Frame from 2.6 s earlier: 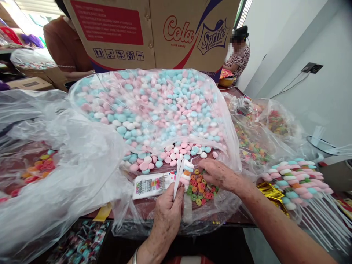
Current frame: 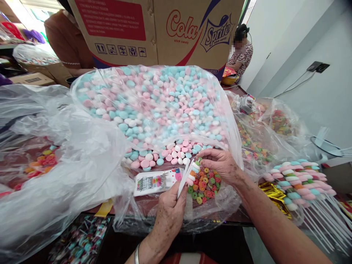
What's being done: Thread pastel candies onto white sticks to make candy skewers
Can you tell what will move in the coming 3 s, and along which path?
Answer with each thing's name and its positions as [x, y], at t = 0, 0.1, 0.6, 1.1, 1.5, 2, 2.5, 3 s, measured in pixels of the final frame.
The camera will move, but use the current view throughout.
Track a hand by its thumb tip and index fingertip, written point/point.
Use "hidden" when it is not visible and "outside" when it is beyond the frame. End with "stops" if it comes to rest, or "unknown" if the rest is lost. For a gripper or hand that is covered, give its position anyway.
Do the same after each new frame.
pastel candy skewer: [193, 175] [192, 174] [194, 178] [189, 184] [187, 178] [190, 179] stops
green gummy ring: [199, 160] [199, 160] [200, 168] [195, 168] [192, 168] [195, 168] [197, 168] [198, 168]
pink and white candy: hidden hidden hidden [213, 155] [210, 156] [206, 156] [202, 157] [202, 159]
right hand: [201, 163]/[198, 158] [201, 163]/[198, 158] [201, 172]/[197, 168] [196, 181]/[191, 176] [213, 156]/[210, 157] [206, 153]/[204, 152] [202, 156]/[205, 155] [203, 159]/[201, 155]

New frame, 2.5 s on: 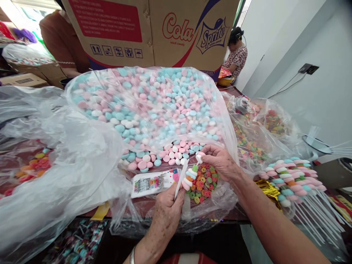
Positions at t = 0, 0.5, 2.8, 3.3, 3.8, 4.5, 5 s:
pastel candy skewer: [189, 179] [189, 179] [323, 158] [292, 160] [292, 160] hidden hidden
right hand: [200, 156]/[202, 155] [200, 159]/[199, 155] [329, 158]/[325, 146] [310, 161]/[299, 156] [307, 159]/[300, 154] [189, 163]/[184, 162] [194, 157]/[191, 160]

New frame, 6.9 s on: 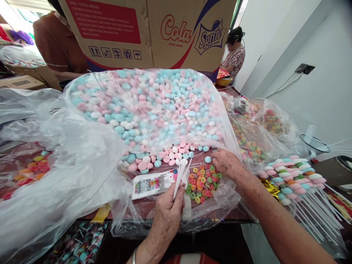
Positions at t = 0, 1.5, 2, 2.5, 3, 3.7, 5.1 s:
blue and white candy: [208, 159] [204, 156] [201, 158] [198, 160] [194, 161] hidden [186, 179]
left hand: [182, 189]/[185, 190] [184, 189]/[186, 198] [186, 189]/[189, 197] [186, 188]/[189, 195] [185, 188]/[187, 195] [183, 188]/[186, 197] [183, 188]/[183, 204]
right hand: [215, 158]/[212, 161] [208, 157]/[203, 156] [202, 158]/[199, 154] [198, 161]/[193, 155] [197, 163]/[188, 155] [187, 180]/[181, 175] [209, 171]/[205, 174]

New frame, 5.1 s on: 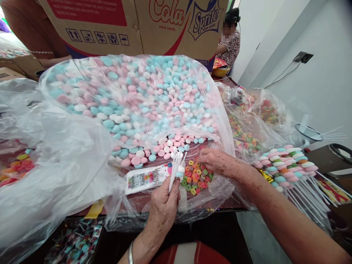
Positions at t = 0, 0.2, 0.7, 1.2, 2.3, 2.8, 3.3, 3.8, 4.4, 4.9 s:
yellow-green gummy ring: hidden hidden hidden [195, 154] [180, 167] [177, 163] [177, 164] [181, 164] [185, 165] [183, 166]
left hand: [178, 181]/[178, 197] [178, 182]/[180, 192] [178, 182]/[180, 193] [180, 183]/[182, 191] [176, 181]/[180, 182] [174, 180]/[176, 193] [174, 181]/[178, 189] [177, 180]/[179, 190] [179, 181]/[180, 193] [179, 181]/[180, 193]
right hand: [205, 163]/[200, 167] [205, 160]/[201, 163] [199, 163]/[194, 166] [195, 157]/[195, 157] [186, 167]/[178, 161] [192, 151]/[186, 149] [180, 157]/[175, 158] [189, 149]/[191, 145] [193, 148]/[191, 144] [188, 154]/[184, 148]

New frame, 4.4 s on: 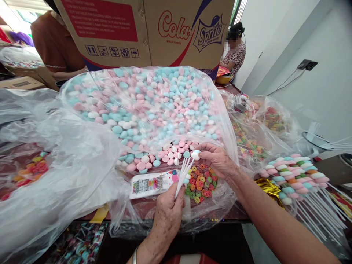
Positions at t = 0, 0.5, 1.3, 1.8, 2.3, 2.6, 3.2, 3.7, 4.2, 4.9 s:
bunch of white sticks: [183, 175] [183, 175] [178, 175] [173, 174] [181, 175] [180, 175] [185, 177] [185, 178] [178, 176] [175, 176]
pastel candy skewer: [188, 176] [187, 175] [183, 177] [180, 173] [188, 175] [186, 175] [190, 177] [190, 176] [185, 173] [182, 173]
blue and white candy: [187, 179] [186, 179] [182, 180] [179, 178] [186, 180] [185, 180] [188, 182] [186, 180] [183, 179] [181, 179]
yellow-green gummy ring: [190, 172] [188, 172] [184, 174] [180, 171] [188, 174] [187, 174] hidden hidden [185, 173] [182, 173]
blue and white candy: [196, 155] [191, 158] [185, 168] [182, 165] [190, 169] [189, 168] [194, 170] [193, 170] [186, 168] [184, 167]
orange gummy ring: hidden hidden hidden hidden hidden hidden [199, 161] [195, 164] [188, 162] [185, 160]
right hand: [198, 154]/[196, 150] [193, 160]/[189, 154] [189, 175]/[178, 169] [200, 167]/[194, 169] [200, 163]/[196, 162] [201, 169]/[196, 173] [199, 162]/[198, 159] [197, 165]/[193, 161] [195, 155]/[187, 152] [199, 153]/[197, 155]

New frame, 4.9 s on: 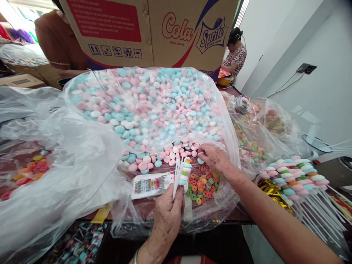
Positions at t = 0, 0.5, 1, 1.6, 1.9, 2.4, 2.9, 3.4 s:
bunch of white sticks: [177, 177] [178, 177] [180, 177] [184, 178] stops
pastel candy skewer: [184, 173] [185, 173] [186, 174] [190, 176] [192, 176] [193, 172] stops
blue and white candy: [183, 180] [184, 180] [185, 180] [188, 182] stops
blue and white candy: [186, 167] [187, 167] [189, 168] [193, 170] [195, 170] [195, 169] stops
orange gummy ring: [188, 161] [188, 161] [190, 161] [195, 163] stops
right hand: [201, 154]/[199, 156] [203, 154]/[201, 156] [202, 158]/[198, 157] [199, 161]/[196, 154] [199, 159]/[196, 155] [200, 158]/[196, 152] [199, 158]/[194, 152] [201, 164]/[191, 153]

